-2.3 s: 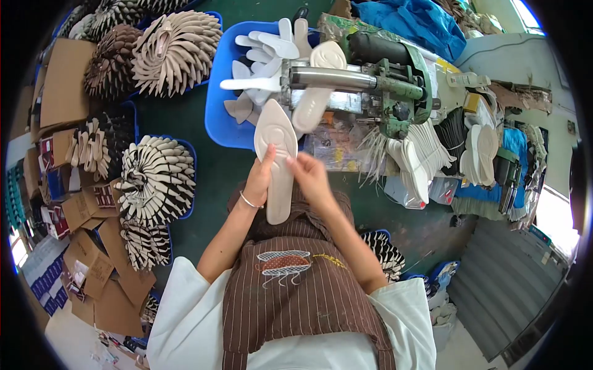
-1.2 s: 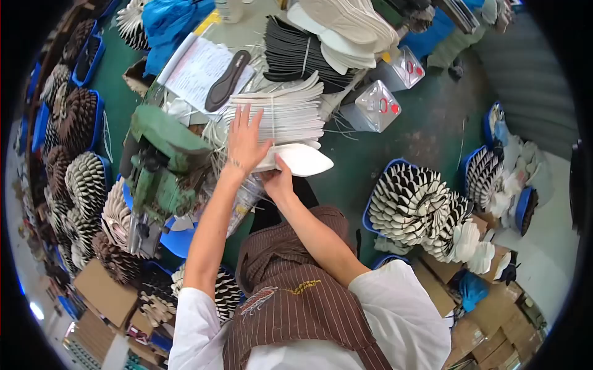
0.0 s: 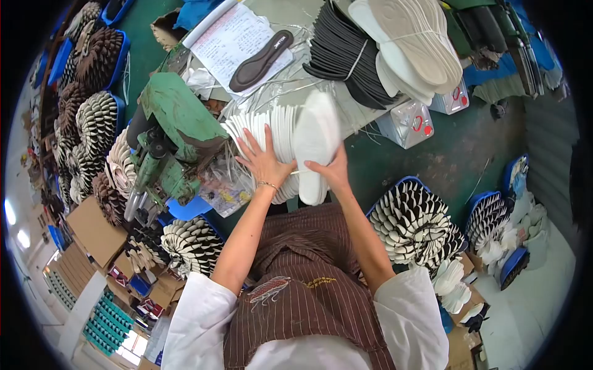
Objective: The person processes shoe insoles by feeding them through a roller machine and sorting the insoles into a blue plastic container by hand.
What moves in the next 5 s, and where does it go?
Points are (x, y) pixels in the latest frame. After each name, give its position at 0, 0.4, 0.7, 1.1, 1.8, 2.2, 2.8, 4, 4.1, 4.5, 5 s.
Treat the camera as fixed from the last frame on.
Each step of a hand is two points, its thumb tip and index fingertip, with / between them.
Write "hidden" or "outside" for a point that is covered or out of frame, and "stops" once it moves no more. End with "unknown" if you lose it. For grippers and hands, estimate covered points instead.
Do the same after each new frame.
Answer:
stack of beige insoles: (317, 143) (381, 125) (367, 139) (140, 257) (138, 271) (144, 257) (144, 256) (143, 257) (143, 256) (140, 256) (146, 256)
tied bundle of white insoles: (267, 143) (275, 149) (271, 147) (286, 146) stops
few beige insoles: hidden hidden hidden hidden hidden hidden hidden hidden hidden (168, 243) (152, 225)
left hand: (291, 163)/(265, 125) (288, 166)/(260, 130) (298, 204)/(257, 154) (177, 296)/(152, 246) (142, 291)/(136, 264) (139, 268)/(137, 256) (138, 265)/(141, 251) (149, 267)/(145, 250) (149, 266)/(147, 249) (143, 263)/(144, 250) (149, 268)/(149, 252)
right hand: (308, 160)/(326, 134) (370, 130)/(384, 117) (332, 173)/(387, 154) (181, 295)/(159, 292) (145, 285)/(140, 270) (152, 266)/(149, 253) (158, 242)/(158, 230) (147, 264)/(144, 254) (147, 263)/(144, 251) (168, 247)/(167, 235) (154, 230)/(152, 219)

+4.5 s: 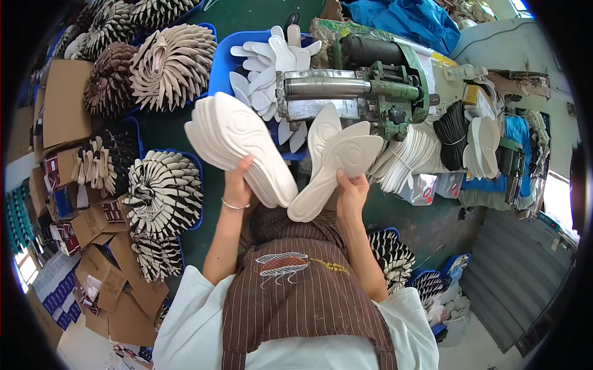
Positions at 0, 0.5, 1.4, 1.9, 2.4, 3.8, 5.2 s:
stack of beige insoles: (239, 146) (238, 154) (274, 152) (254, 153) (282, 158) (275, 157) (283, 166)
few beige insoles: (335, 159) (333, 125) hidden hidden hidden hidden hidden
few beige insoles: hidden hidden hidden (349, 120) (319, 76) hidden hidden
left hand: (252, 158)/(255, 143) (240, 172)/(245, 151) (291, 170)/(281, 151) (255, 170)/(262, 153) (292, 180)/(289, 158) (275, 171)/(280, 156) (279, 166)/(293, 156)
right hand: (338, 162)/(346, 150) (340, 132)/(341, 121) (302, 163)/(317, 147) (345, 139)/(352, 133) (316, 161)/(315, 164) (333, 136)/(329, 136) (332, 141)/(334, 142)

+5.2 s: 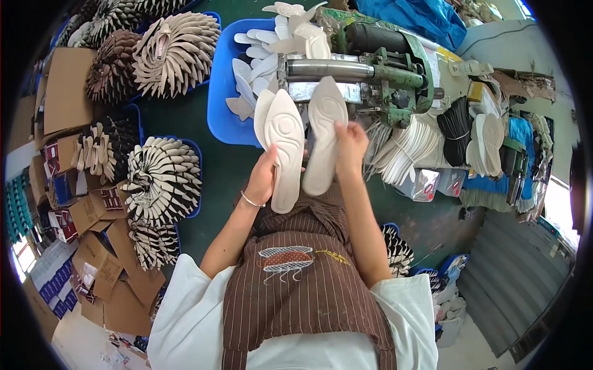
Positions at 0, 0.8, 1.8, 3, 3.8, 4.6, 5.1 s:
tied bundle of white insoles: (408, 148) (408, 148) (448, 165) (491, 220) (422, 255) (229, 291) (198, 257)
stack of beige insoles: hidden hidden hidden hidden (451, 168) (292, 152) (289, 141)
left hand: (277, 145)/(293, 137) (277, 134)/(287, 126) (405, 172)/(390, 149) (435, 216)/(416, 165) (345, 235)/(377, 194) (295, 175)/(300, 143) (285, 156)/(283, 130)
right hand: (334, 123)/(335, 125) (321, 123)/(317, 125) (423, 169)/(441, 158) (458, 210)/(472, 177) (471, 176)/(454, 151) (319, 161)/(319, 137) (310, 160)/(325, 138)

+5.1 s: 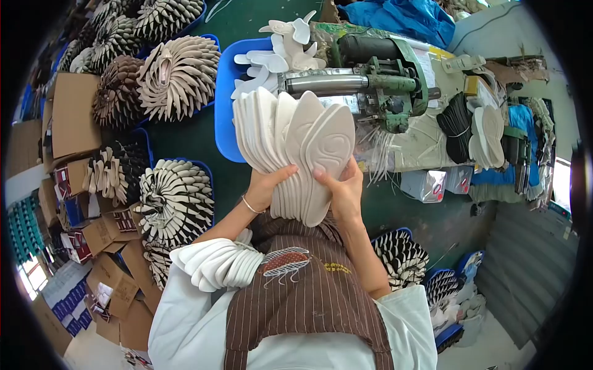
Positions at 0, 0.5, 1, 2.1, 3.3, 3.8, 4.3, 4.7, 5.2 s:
stack of beige insoles: (295, 155) (256, 152) (258, 149) (267, 147) (273, 156) (282, 157) (279, 163) (274, 157) (274, 156)
left hand: (292, 170)/(288, 146) (256, 162)/(272, 143) (258, 166)/(268, 148) (282, 162)/(282, 145) (286, 165)/(288, 149) (288, 161)/(285, 142) (273, 160)/(286, 151) (274, 163)/(278, 146) (263, 141)/(284, 137)
right hand: (314, 171)/(326, 149) (342, 139)/(354, 125) (345, 137)/(354, 125) (327, 158)/(336, 142) (319, 152)/(322, 153) (308, 163)/(314, 147) (334, 148)/(340, 140) (336, 128)/(332, 127) (321, 129)/(316, 131)

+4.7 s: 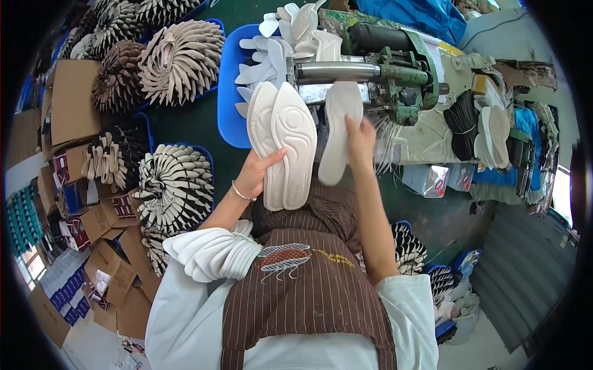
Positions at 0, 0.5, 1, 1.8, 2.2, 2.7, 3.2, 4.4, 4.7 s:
tied bundle of white insoles: (213, 253) (214, 249) (214, 246) (233, 191) (248, 101) (232, 140) (205, 132) (289, 150) (295, 156)
beige insole: hidden hidden hidden hidden hidden hidden hidden (345, 144) (341, 61)
left hand: (282, 150)/(285, 132) (270, 126)/(292, 123) (273, 124)/(291, 124) (206, 89)/(216, 85) (268, 171)/(224, 130) (232, 144)/(234, 125) (166, 117)/(194, 99) (287, 154)/(291, 140) (296, 156)/(297, 142)
right hand: (346, 116)/(341, 115) (330, 116)/(325, 118) (315, 126)/(313, 124) (250, 229)/(234, 186) (249, 158)/(278, 107) (259, 172)/(253, 151) (294, 213)/(292, 212) (358, 139)/(347, 142) (347, 139)/(339, 148)

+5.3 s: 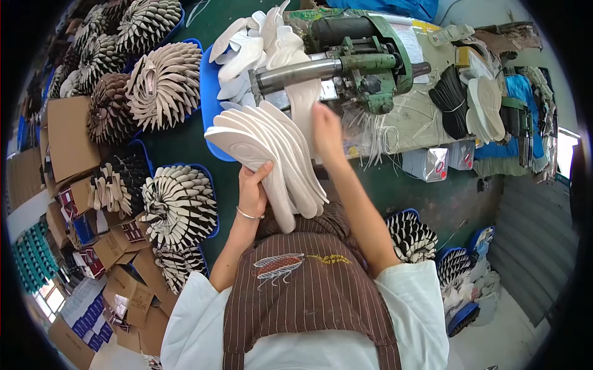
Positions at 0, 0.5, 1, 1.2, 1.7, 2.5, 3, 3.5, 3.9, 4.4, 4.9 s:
tied bundle of white insoles: (269, 162) (261, 154) (213, 163) (199, 171) (185, 170) (231, 145) (246, 156) (258, 154) (258, 153) (261, 152) (264, 156)
beige insole: hidden (281, 64) (281, 64) (277, 52) (242, 65) hidden hidden hidden hidden hidden hidden
beige insole: hidden hidden hidden hidden hidden (309, 139) (287, 49) hidden hidden hidden hidden
left hand: (268, 161)/(266, 146) (264, 155)/(260, 141) (206, 162)/(207, 154) (194, 170)/(194, 163) (186, 173)/(181, 165) (230, 152)/(230, 134) (247, 158)/(247, 145) (254, 155)/(253, 141) (249, 153)/(255, 141) (245, 154)/(256, 140) (255, 158)/(250, 139)
right hand: (314, 116)/(309, 125) (316, 128)/(314, 125) (276, 78)/(275, 79) (247, 50)/(270, 42) (218, 55)/(231, 30) (308, 151)/(310, 147) (323, 126)/(317, 130) (306, 117)/(301, 125) (308, 117)/(304, 117) (302, 143)/(289, 149) (269, 149)/(273, 134)

